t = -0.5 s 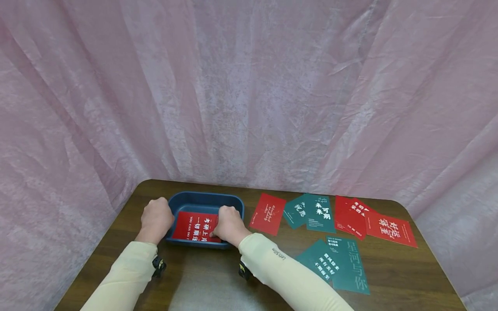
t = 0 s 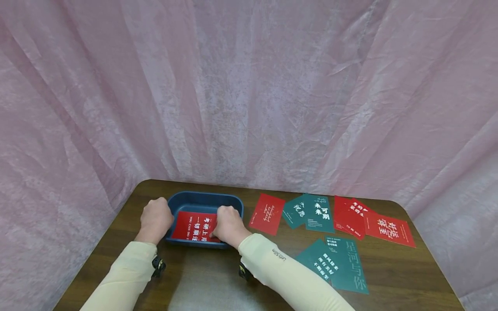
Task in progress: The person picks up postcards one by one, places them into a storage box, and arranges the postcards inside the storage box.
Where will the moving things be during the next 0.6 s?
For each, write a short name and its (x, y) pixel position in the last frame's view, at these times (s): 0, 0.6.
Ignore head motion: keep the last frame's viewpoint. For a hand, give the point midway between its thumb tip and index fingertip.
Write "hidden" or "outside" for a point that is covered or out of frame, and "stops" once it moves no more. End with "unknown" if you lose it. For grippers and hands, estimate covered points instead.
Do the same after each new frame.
right hand: (210, 224) (215, 209)

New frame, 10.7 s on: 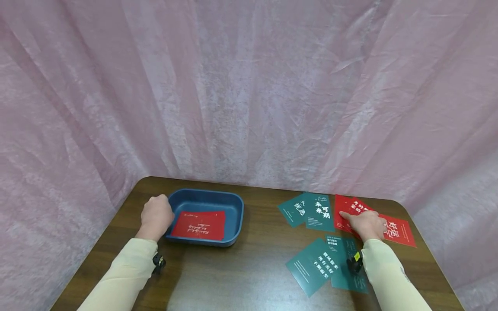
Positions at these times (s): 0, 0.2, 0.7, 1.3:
red postcard with large calligraphy (好运将至): (390, 229) (389, 227) (376, 217) (370, 213)
red postcard with two text lines (考的都会 蒙的全对): (360, 210) (358, 211) (348, 214) (344, 215)
right hand: (354, 216) (349, 218) (340, 218) (339, 218)

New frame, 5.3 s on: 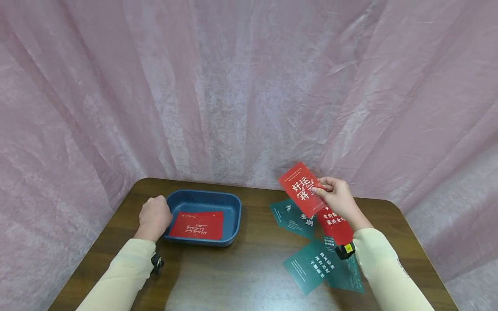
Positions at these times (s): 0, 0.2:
red postcard with large calligraphy (好运将至): (305, 190) (292, 188)
right hand: (309, 186) (296, 183)

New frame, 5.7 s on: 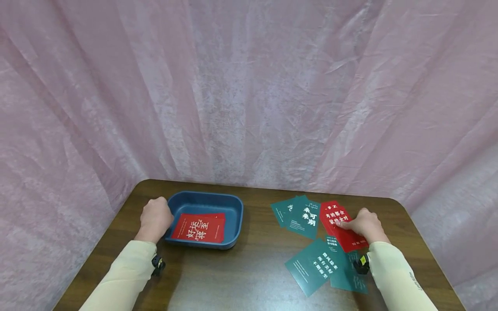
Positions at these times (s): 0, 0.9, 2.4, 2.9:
red postcard with two text lines (考的都会 蒙的全对): (345, 227) (345, 226) (338, 208) (328, 197)
right hand: (346, 221) (349, 228) (343, 200) (334, 189)

